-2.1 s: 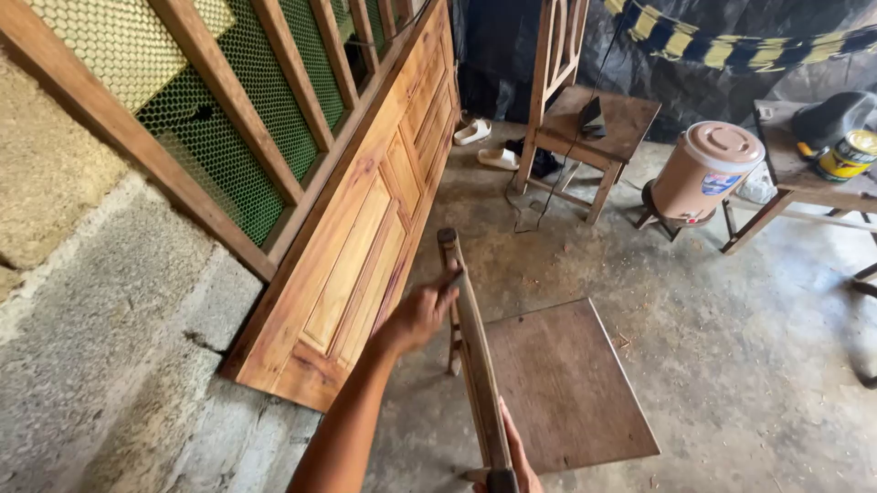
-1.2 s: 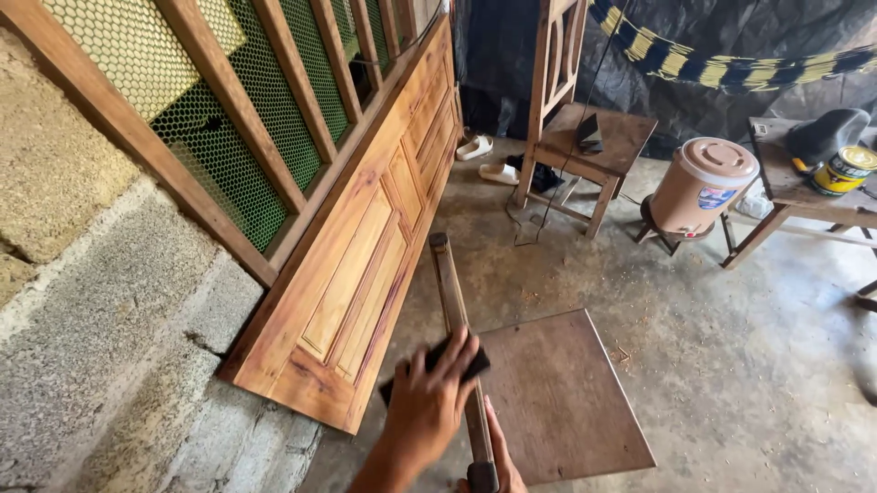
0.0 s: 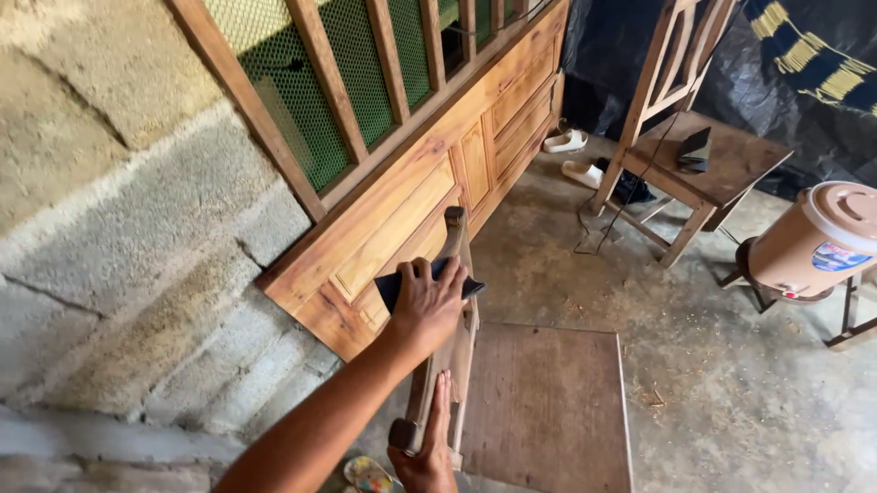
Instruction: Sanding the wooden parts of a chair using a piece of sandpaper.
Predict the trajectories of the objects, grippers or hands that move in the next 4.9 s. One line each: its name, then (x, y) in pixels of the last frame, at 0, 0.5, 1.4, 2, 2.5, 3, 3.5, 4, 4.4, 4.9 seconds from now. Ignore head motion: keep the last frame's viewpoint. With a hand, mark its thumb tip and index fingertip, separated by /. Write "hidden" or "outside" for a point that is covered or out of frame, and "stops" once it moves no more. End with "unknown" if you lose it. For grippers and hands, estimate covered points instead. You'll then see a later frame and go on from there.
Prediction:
black sandpaper sheet: (428, 283) (411, 286) (418, 269) (404, 307) (407, 322) (402, 341) (433, 306) (508, 383) (611, 440) (700, 479)
wooden chair: (500, 390) (496, 383) (500, 380) (499, 384) (499, 383) (494, 386) (516, 383) (582, 422) (653, 450) (716, 486)
left hand: (453, 305)/(458, 265) (428, 304)/(436, 268) (449, 282)/(446, 250) (436, 315)/(432, 274) (437, 340)/(444, 304) (430, 359)/(442, 320) (457, 330)/(469, 292) (533, 426)/(568, 382) (613, 471)/(687, 474) outside
right hand: (395, 435)/(445, 380) (386, 420)/(433, 371) (382, 418)/(432, 369) (392, 424)/(437, 374) (403, 416)/(446, 374) (409, 431)/(453, 375) (446, 450)/(487, 375) outside/(623, 487) outside outside

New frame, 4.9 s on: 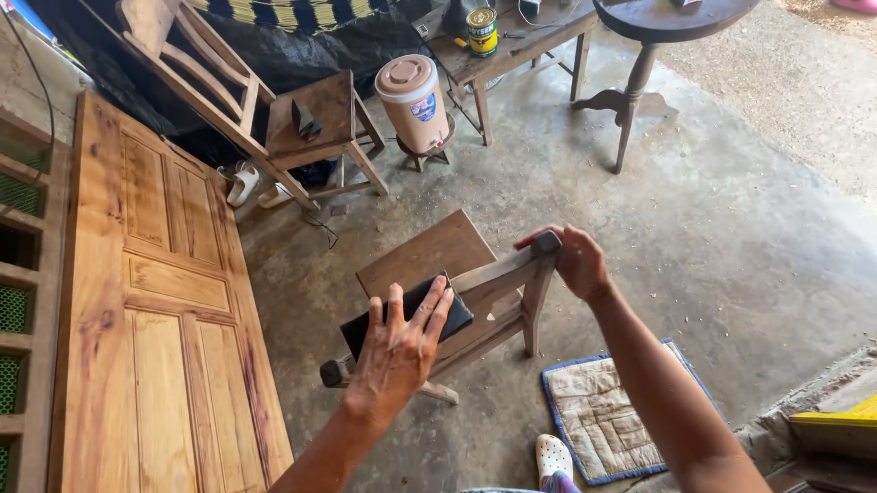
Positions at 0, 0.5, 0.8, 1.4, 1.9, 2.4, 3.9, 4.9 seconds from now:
black sandpaper sheet: (407, 318) (464, 263) (415, 294) (425, 285) (467, 274) (487, 262) (464, 292) (489, 269)
wooden chair: (445, 294) (447, 290) (452, 283) (444, 271) (448, 271) (448, 269) (467, 265) (457, 265)
left hand: (423, 329)/(443, 285) (465, 294)/(498, 250) (435, 308)/(467, 267) (443, 306)/(471, 264) (481, 290)/(505, 255) (506, 279)/(524, 244) (486, 305)/(510, 281) (503, 285)/(532, 257)
right hand: (566, 227)/(530, 237) (571, 221)/(545, 240) (572, 222)/(549, 238) (565, 221)/(538, 245) (560, 226)/(539, 244) (541, 242)/(549, 230) (550, 233)/(542, 241) (545, 234)/(538, 237)

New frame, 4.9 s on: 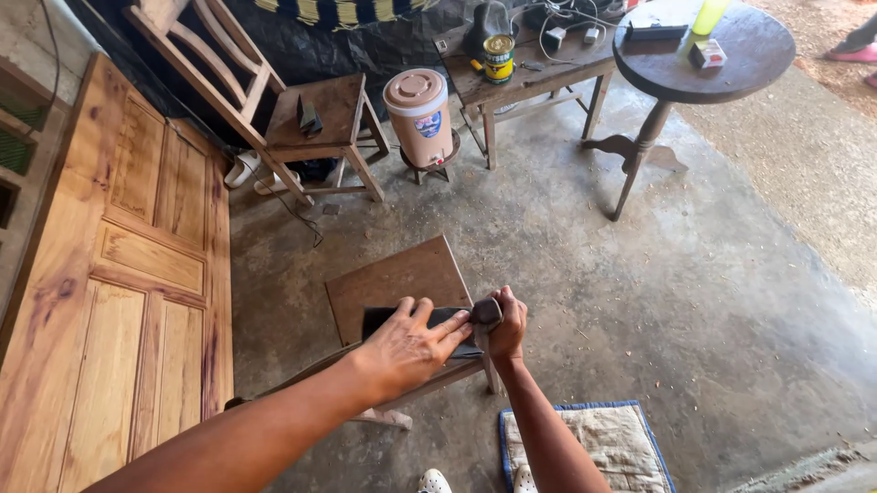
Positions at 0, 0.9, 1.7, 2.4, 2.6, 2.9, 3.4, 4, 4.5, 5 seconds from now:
black sandpaper sheet: (418, 330) (415, 331) (413, 326) (357, 343) (421, 327) (354, 350) (385, 343) (401, 335) (378, 348) (356, 358)
left hand: (428, 351)/(467, 326) (427, 347)/(462, 322) (423, 339)/(456, 316) (373, 357)/(412, 330) (432, 343)/(463, 316) (373, 361)/(408, 336) (399, 356)/(434, 330) (414, 347)/(443, 319) (385, 355)/(426, 331) (364, 369)/(402, 337)

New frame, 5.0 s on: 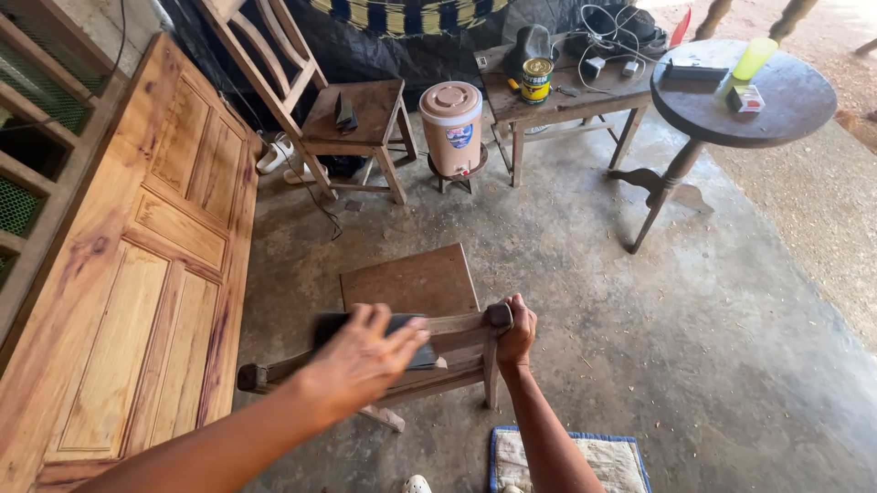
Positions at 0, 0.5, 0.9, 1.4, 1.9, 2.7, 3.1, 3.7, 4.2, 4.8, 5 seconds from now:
black sandpaper sheet: (374, 340) (360, 342) (386, 341) (364, 340) (359, 344) (343, 328) (342, 329) (398, 291) (415, 290) (377, 294) (418, 297)
wooden chair: (410, 315) (415, 315) (413, 316) (415, 314) (426, 318) (410, 314) (408, 305) (384, 309) (376, 298) (384, 295) (383, 302)
left hand: (381, 352)/(420, 326) (376, 356)/(417, 331) (392, 350)/(432, 325) (383, 353)/(422, 330) (375, 358)/(412, 329) (357, 339)/(396, 316) (354, 351)/(396, 329) (401, 316)/(437, 317) (405, 313)/(444, 312) (380, 319)/(423, 326) (409, 321)/(449, 323)
right hand: (508, 302)/(505, 302) (510, 300)/(502, 306) (508, 303)/(501, 304) (505, 301)/(505, 296) (525, 293)/(502, 310) (511, 291)/(495, 300) (529, 296)/(515, 297) (524, 296)/(498, 304) (518, 291)/(489, 306) stops

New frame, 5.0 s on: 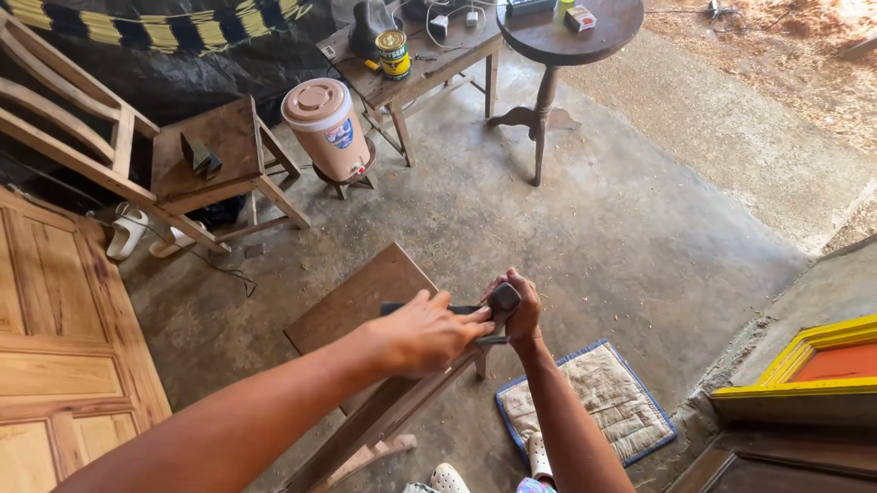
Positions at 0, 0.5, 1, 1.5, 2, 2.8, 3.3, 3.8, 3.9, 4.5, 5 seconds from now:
black sandpaper sheet: (445, 318) (416, 333) (396, 354) (379, 371) (399, 365) (304, 306) (323, 390) (322, 401) (331, 401) (425, 331) (426, 337)
wooden chair: (391, 338) (396, 335) (403, 334) (410, 328) (407, 326) (387, 347) (355, 358) (353, 346) (358, 347) (392, 322) (402, 314)
left hand: (452, 345)/(487, 328) (436, 357)/(470, 335) (410, 374)/(448, 346) (389, 385)/(435, 351) (421, 371)/(455, 336) (309, 319)/(311, 334) (316, 409)/(326, 364) (341, 421)/(363, 399) (353, 422)/(381, 397) (436, 351)/(467, 319) (434, 360)/(468, 323)
right hand: (514, 270)/(492, 296) (521, 266)/(500, 289) (516, 265)/(500, 280) (511, 267)/(494, 285) (505, 269)/(490, 286) (530, 260)/(514, 270) (530, 270)/(500, 290) (509, 276)/(479, 298) (509, 277)/(480, 300) (510, 276)/(485, 298) (488, 291)/(491, 283)

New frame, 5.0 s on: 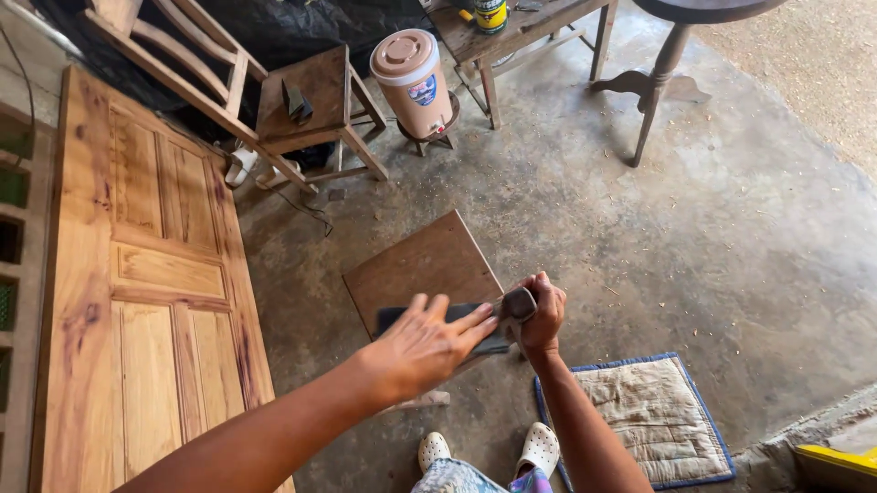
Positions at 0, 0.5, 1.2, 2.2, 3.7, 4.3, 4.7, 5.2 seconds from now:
black sandpaper sheet: (441, 327) (413, 353) (456, 322) (418, 347) (439, 329) (330, 385) (280, 405) (357, 361)
wooden chair: (432, 294) (444, 295) (443, 290) (438, 296) (426, 298) (408, 315) (376, 328) (370, 331)
left hand: (444, 353)/(489, 322) (424, 371)/(467, 336) (461, 340)/(499, 309) (429, 359)/(473, 328) (452, 354)/(488, 314) (347, 401)/(383, 367) (298, 425)/(324, 396) (364, 385)/(398, 358)
right hand: (523, 289)/(532, 279) (553, 276)/(525, 295) (552, 273)/(522, 294) (551, 274)/(525, 291) (546, 266)/(531, 273) (574, 264)/(528, 272) (567, 259)/(515, 283) (567, 265)/(517, 289)

